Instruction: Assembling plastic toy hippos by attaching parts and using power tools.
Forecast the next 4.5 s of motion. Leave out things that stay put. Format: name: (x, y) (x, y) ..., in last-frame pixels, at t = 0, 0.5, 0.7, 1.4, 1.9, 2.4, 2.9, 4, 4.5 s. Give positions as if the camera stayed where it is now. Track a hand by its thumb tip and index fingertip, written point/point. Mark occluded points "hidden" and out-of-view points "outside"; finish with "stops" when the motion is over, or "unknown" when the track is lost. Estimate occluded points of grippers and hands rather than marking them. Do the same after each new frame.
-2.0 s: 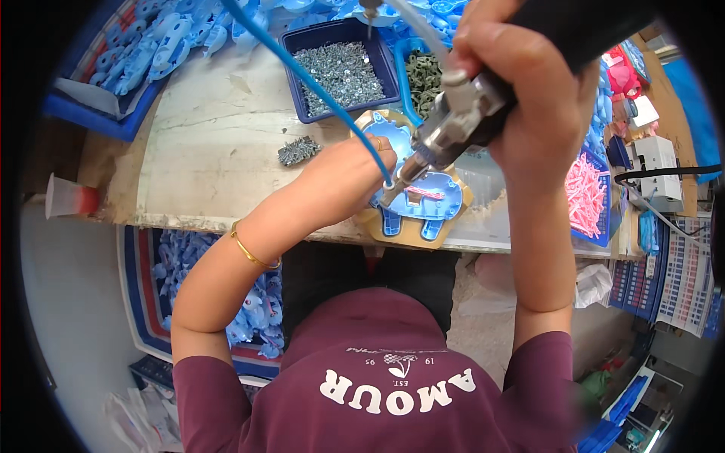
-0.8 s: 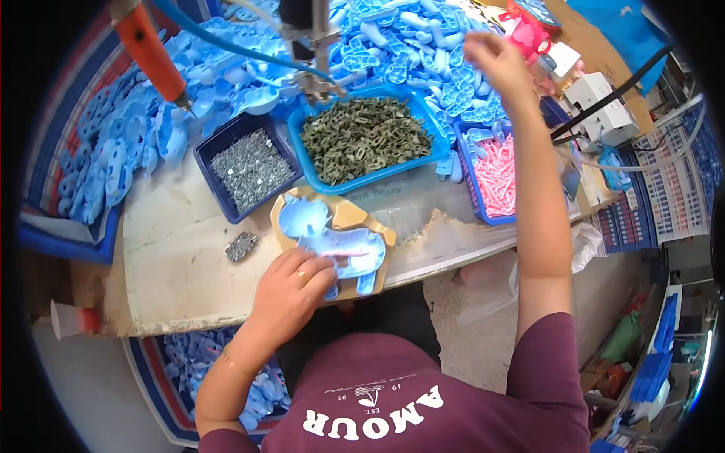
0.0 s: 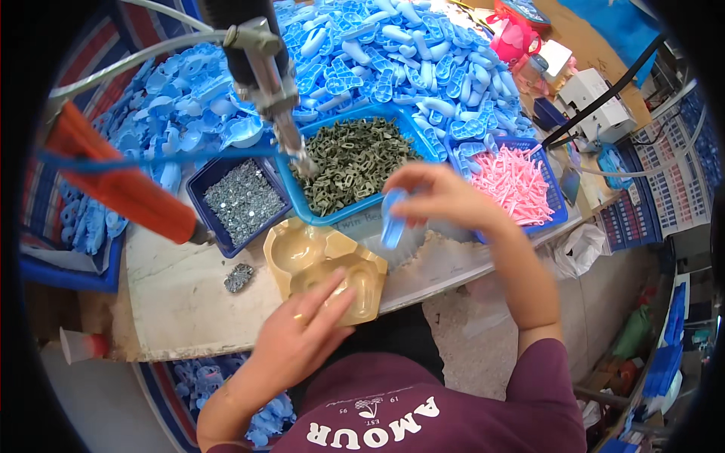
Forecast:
blue hippo body shell: hidden hidden hidden hidden hidden (157, 158) (244, 278) (329, 264) (330, 265)
blue hippo leg piece: (393, 217) (362, 285) (357, 294) (363, 305) stops
left hand: (339, 331)/(346, 295) (353, 317)/(369, 300) (352, 320)/(366, 306) (308, 335)/(310, 325) (203, 149)/(204, 134) (130, 160)/(135, 159) (190, 290)/(208, 279) (351, 302)/(340, 257) (348, 300)/(340, 258)
right hand: (395, 205)/(388, 191) (448, 76)/(437, 62) (449, 74)/(441, 66) (321, 293)/(313, 275) (323, 283)/(315, 274) (322, 278)/(313, 271) (275, 281)/(253, 247) (373, 294)/(356, 256) (366, 193)/(359, 176)

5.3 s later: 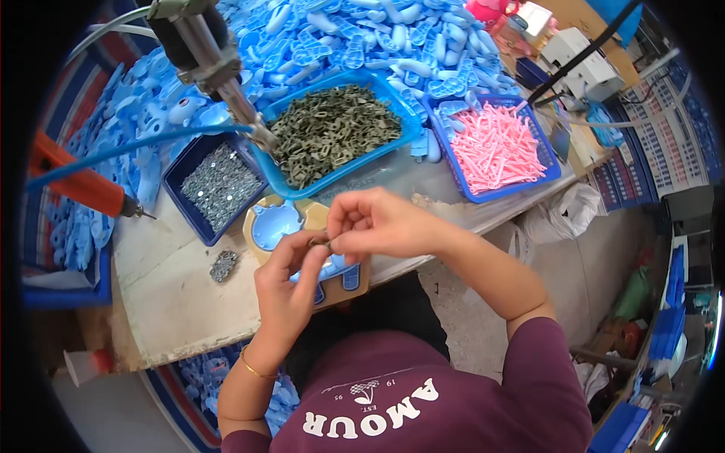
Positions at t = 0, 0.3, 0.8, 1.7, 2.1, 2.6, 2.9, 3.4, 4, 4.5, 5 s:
orange electric screwdriver: (77, 179) (77, 179) (77, 179) (77, 179) (77, 179) (77, 179) (77, 179) (77, 179) (77, 179) (112, 167) (194, 89)
small olive green clip: (321, 241) (301, 251) (312, 256) (317, 254) (326, 273) (300, 255) (301, 256) hidden hidden hidden hidden
pink plastic lever: hidden hidden (490, 113) (341, 238) (343, 265) (316, 256) (316, 257) (315, 258) (329, 248) (342, 244) (342, 244)
left hand: (322, 252)/(316, 230) (296, 252)/(301, 244) (302, 253)/(308, 247) (309, 249)/(317, 251) (318, 267)/(325, 264) (258, 250)/(261, 240) (268, 257)/(269, 248) (313, 293)/(310, 269) (310, 290)/(309, 258) (215, 225)/(208, 215) (236, 196)/(232, 195)
right hand: (336, 246)/(335, 237) (472, 140)/(466, 134) (486, 116)/(485, 109) (355, 233)/(361, 225) (342, 275)/(326, 260) (317, 264)/(316, 255) (317, 262)/(315, 255) (329, 257)/(317, 253) (345, 245)/(348, 240) (116, 210)/(107, 149) (200, 165)/(200, 110)

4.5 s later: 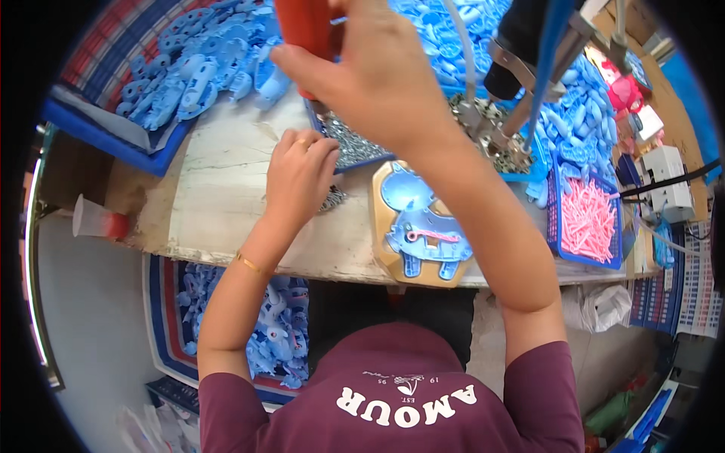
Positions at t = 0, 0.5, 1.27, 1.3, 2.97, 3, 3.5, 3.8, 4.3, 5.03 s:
black pneumatic screwdriver: (527, 51) (527, 51) (527, 51) (527, 51) (527, 51) (527, 51) (527, 51) (527, 51) (537, 88) (544, 114)
orange electric screwdriver: (306, 34) (475, 45) (504, 98) (509, 100) (535, 160) (535, 161) (516, 130) (308, 7) stops
left hand: (338, 158)/(335, 145) (360, 144)/(356, 141) (421, 231)/(420, 223) (424, 234)/(423, 225) (438, 260)/(444, 242) (438, 261)/(444, 242) (436, 259)/(445, 239) (407, 262)/(421, 246) stops
right hand: (286, 75)/(306, 16) (420, 98)/(434, 54) (426, 168)/(418, 118) (432, 169)/(424, 119) (469, 187)/(476, 168) (468, 188)/(475, 170) (461, 178)/(463, 144) (650, 50)/(636, 36) outside (521, 39)/(526, 14)

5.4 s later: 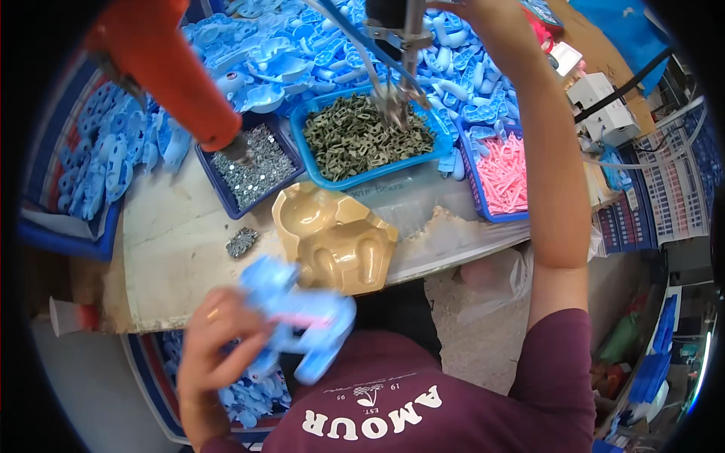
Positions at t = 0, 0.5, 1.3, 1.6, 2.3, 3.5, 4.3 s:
black pneumatic screwdriver: (397, 23) (346, 16) stops
blue hippo body shell: hidden hidden hidden hidden hidden (141, 218) (321, 241)
blue hippo leg piece: hidden (448, 63) (372, 247) (360, 261) (366, 273) stops
blue hippo leg piece: hidden hidden hidden hidden (339, 257) (328, 281) (328, 281)
left hand: (262, 342)/(259, 334) (213, 378)/(196, 338) (361, 287)/(370, 265) (354, 299)/(361, 276) (367, 316)/(375, 301) (107, 235)/(107, 219) (307, 273)/(288, 222)
right hand: outside (461, 71)/(454, 64) (467, 86)/(470, 82) (459, 83)/(455, 67) (329, 242)/(339, 238) (302, 254)/(294, 241) (367, 271)/(336, 242)

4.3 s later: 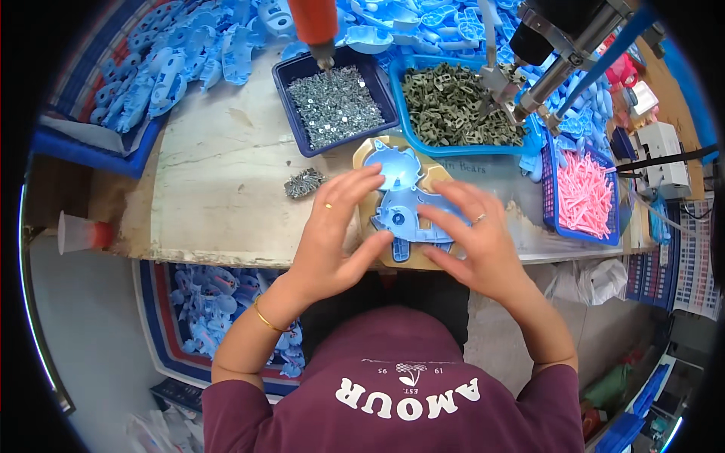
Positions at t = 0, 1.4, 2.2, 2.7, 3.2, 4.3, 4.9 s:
small olive green clip: hidden hidden (446, 181) (426, 191) (431, 203) (434, 199) (423, 210)
pink plastic lever: hidden hidden hidden hidden (587, 168) (444, 207) (438, 219)
left hand: (383, 236)/(383, 177) (420, 245)/(430, 199) (442, 187)/(439, 170) (421, 194)/(430, 180) (425, 191)/(432, 188) (428, 185)/(430, 193) (419, 198)/(425, 200)
right hand: (438, 249)/(421, 211) (463, 122)/(459, 117) (452, 189)/(443, 179) (563, 186)/(569, 184) (582, 152)/(577, 155) (443, 215)/(452, 213) (436, 224)/(437, 211)

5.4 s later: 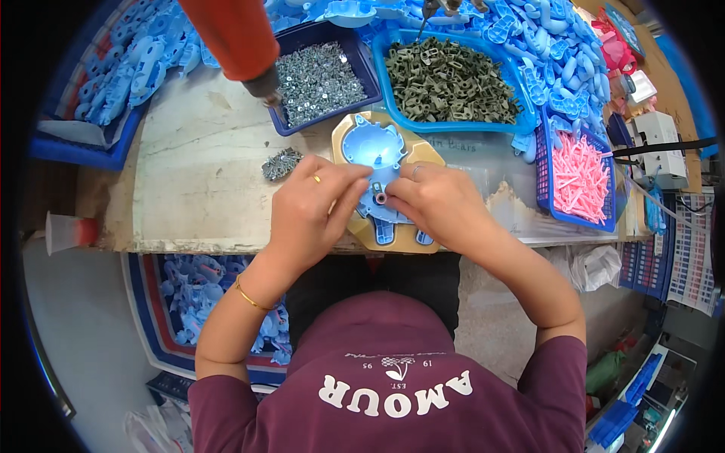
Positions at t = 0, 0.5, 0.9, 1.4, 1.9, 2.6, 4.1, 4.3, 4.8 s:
orange electric screwdriver: (232, 36) (254, 26) (274, 18) (302, 8) outside (436, 10) (526, 106) (520, 109) outside
blue hippo body shell: (383, 179) (391, 182) (393, 179) (383, 183) (383, 183) (383, 183) (400, 180) (401, 177) (395, 187)
pink plastic lever: (385, 199) (406, 198) (404, 193) (397, 195) stops
left hand: (352, 181)/(360, 170) (376, 233)/(382, 202) (373, 232)/(381, 199) (317, 103)/(311, 89) (321, 94)/(315, 93) (364, 164)/(358, 164) (414, 225)/(416, 204) (411, 221)/(421, 200) (388, 224)/(391, 205)
right hand: (392, 204)/(396, 195) (428, 206)/(430, 198) (427, 201)/(427, 190) outside (353, 8)/outside (334, 58)/(326, 36) (454, 139)/(453, 112) (446, 135)/(455, 115) (547, 40)/outside

